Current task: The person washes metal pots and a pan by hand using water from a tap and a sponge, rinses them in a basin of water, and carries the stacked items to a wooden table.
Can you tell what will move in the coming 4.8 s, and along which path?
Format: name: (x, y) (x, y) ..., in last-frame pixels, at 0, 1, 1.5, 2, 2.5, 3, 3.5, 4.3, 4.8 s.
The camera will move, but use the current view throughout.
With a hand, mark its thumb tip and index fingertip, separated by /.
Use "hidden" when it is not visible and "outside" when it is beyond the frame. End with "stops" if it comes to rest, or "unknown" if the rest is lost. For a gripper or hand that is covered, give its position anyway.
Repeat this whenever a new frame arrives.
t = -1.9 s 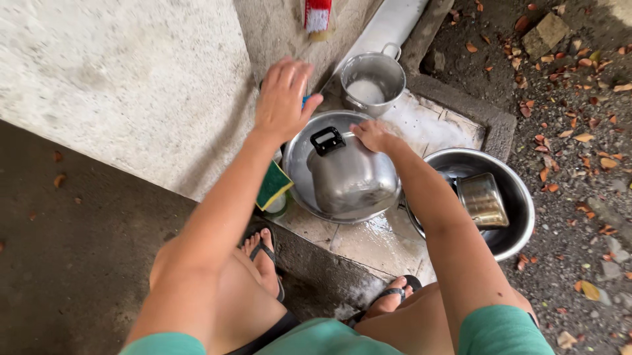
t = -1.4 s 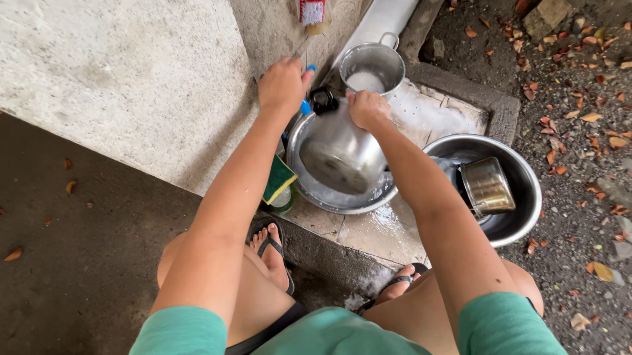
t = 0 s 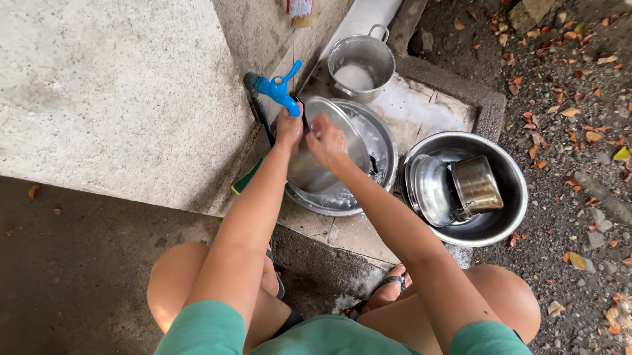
large metal pot with black handles: (331, 148) (331, 126) (334, 134) (346, 137) (339, 121) (347, 130) (332, 132) (324, 128) (325, 111)
left hand: (302, 104)/(300, 103) (267, 121)/(282, 115) (287, 117)/(292, 116) (288, 125)/(289, 121) (278, 135)/(285, 129) (284, 132)/(290, 124) (297, 101)/(295, 94) (305, 102)/(273, 113) (270, 110)/(280, 117)
right hand: (312, 135)/(314, 124) (283, 119)/(283, 137) (295, 113)/(283, 127) (307, 106)/(290, 107) (292, 111)/(287, 115) (294, 113)/(282, 121) (294, 169)/(298, 162) (310, 143)/(307, 139) (352, 129)/(349, 121)

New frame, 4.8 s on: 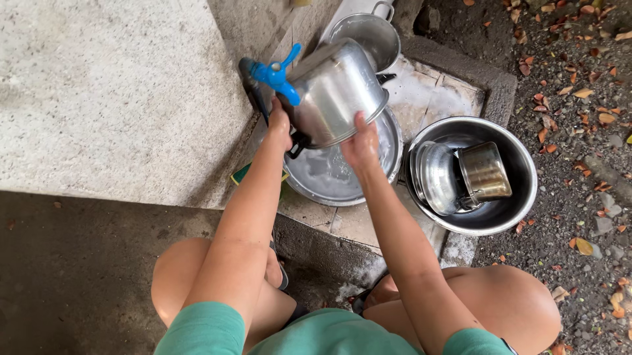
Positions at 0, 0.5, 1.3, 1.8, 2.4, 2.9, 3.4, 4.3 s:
large metal pot with black handles: (332, 95) (332, 119) (341, 147) (345, 129) (340, 114) (347, 113) (343, 118) (347, 123)
left hand: (273, 94)/(284, 101) (272, 106)/(291, 117) (304, 95)/(293, 108) (283, 128)/(281, 127) (277, 134)/(273, 130) (278, 119)/(281, 107) (277, 98)/(276, 91) (290, 109)/(290, 103)
right hand: (360, 113)/(357, 104) (386, 101)/(363, 103) (352, 123)/(346, 125) (289, 106)/(287, 99) (292, 82)/(302, 71) (293, 94)/(292, 83) (299, 135)/(302, 127) (304, 144)/(332, 115)

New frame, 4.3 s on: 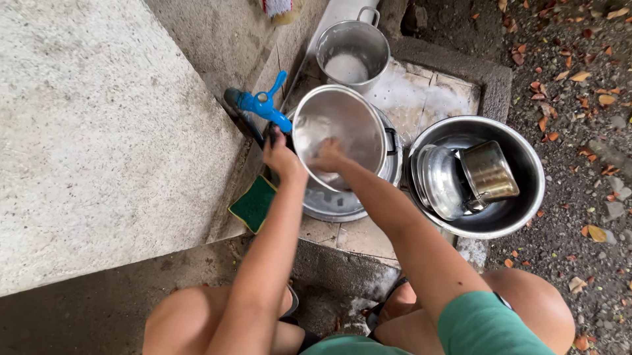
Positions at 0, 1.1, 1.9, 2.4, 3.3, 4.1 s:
large metal pot with black handles: (339, 137) (335, 138) (323, 124) (323, 138) (330, 148) (312, 153)
left hand: (279, 129)/(279, 122) (278, 130)/(279, 122) (307, 138)/(279, 113) (289, 152)/(275, 114) (289, 145)/(287, 124) (277, 145)/(275, 143)
right hand: (298, 162)/(323, 129) (285, 157)/(279, 152) (278, 158)/(278, 151) (289, 112)/(296, 102) (299, 169)/(311, 148) (335, 171)/(337, 167)

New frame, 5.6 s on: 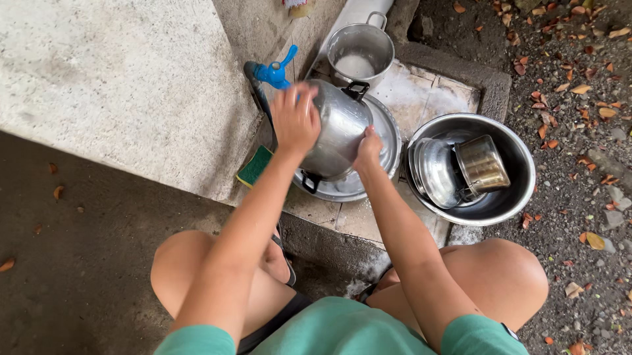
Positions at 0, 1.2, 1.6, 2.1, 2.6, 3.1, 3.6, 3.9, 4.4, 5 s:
large metal pot with black handles: (333, 130) (375, 132) (371, 146) (441, 108) (518, 144) (501, 158) (479, 171) (477, 173) (484, 164) (484, 164)
left hand: (311, 106)/(314, 91) (332, 120)/(323, 104) (320, 128)/(321, 126) (356, 107)/(369, 109) (439, 128)/(445, 132) (432, 137)/(435, 141) (421, 153)/(419, 153) (416, 173)/(406, 155) (385, 145)/(385, 142) (310, 140)/(310, 142)
right hand: (373, 121)/(362, 123) (402, 150)/(386, 145) (385, 161)/(374, 165) (487, 131)/(475, 124) (516, 195)/(491, 180) (486, 198)/(471, 182) (469, 204)/(455, 200) (474, 217)/(462, 213) (406, 147)/(409, 139) (365, 92)/(369, 93)

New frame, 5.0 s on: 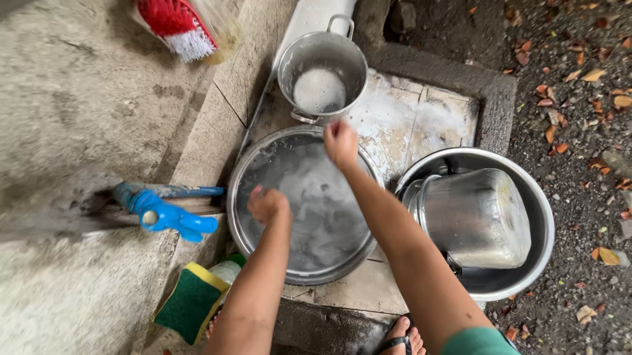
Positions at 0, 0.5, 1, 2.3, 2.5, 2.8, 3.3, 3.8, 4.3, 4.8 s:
small steel pot with metal loop handles: (322, 77) (322, 77) (329, 75) (343, 55) (340, 62) (322, 99) (315, 182) (320, 178) (313, 182) (304, 182)
left hand: (272, 188)/(274, 188) (275, 96)/(295, 91) (277, 165)/(291, 155) (272, 111)/(299, 90) (264, 148)/(284, 136) (285, 186)/(278, 182) (299, 228)/(274, 212) (278, 211)/(281, 215) (274, 221)/(279, 215) (273, 222)/(268, 215)
right hand: (329, 127)/(333, 127) (322, 101)/(317, 97) (327, 120)/(322, 108) (366, 51)/(360, 51) (377, 70)/(373, 62) (378, 110)/(361, 101) (352, 182)/(351, 182) (292, 209)/(294, 196) (263, 214)/(268, 191) (311, 233)/(319, 203)

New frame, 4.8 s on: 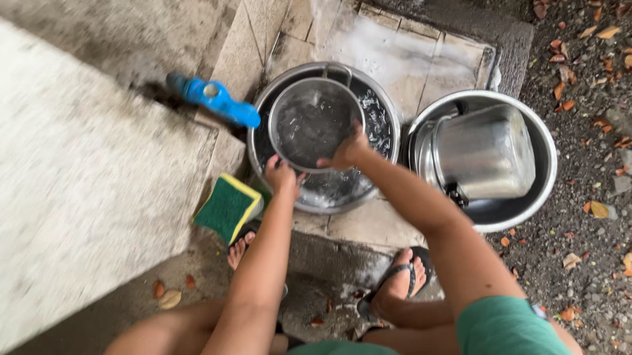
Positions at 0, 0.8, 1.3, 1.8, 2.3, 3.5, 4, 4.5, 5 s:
small steel pot with metal loop handles: (316, 124) (314, 153) (324, 148) (324, 131) (313, 117) (327, 115) (327, 117) (303, 110) (316, 114)
blue plastic tap handle: (221, 99) (221, 99) (269, 73) (241, 68) stops
left hand: (284, 162)/(279, 156) (293, 117)/(295, 106) (271, 74)/(250, 71) (274, 117)/(235, 108) (257, 89)/(269, 98) (262, 106)/(274, 105) (281, 95)/(279, 110) (276, 106)/(244, 91) (269, 125)/(254, 95)
right hand: (323, 169)/(331, 144) (339, 105)/(341, 109) (324, 102)/(337, 100) (300, 148)/(305, 140) (280, 139)/(274, 123) (267, 106)/(255, 113) (283, 117)/(273, 114) (270, 142)/(270, 143) (274, 141)/(283, 125)

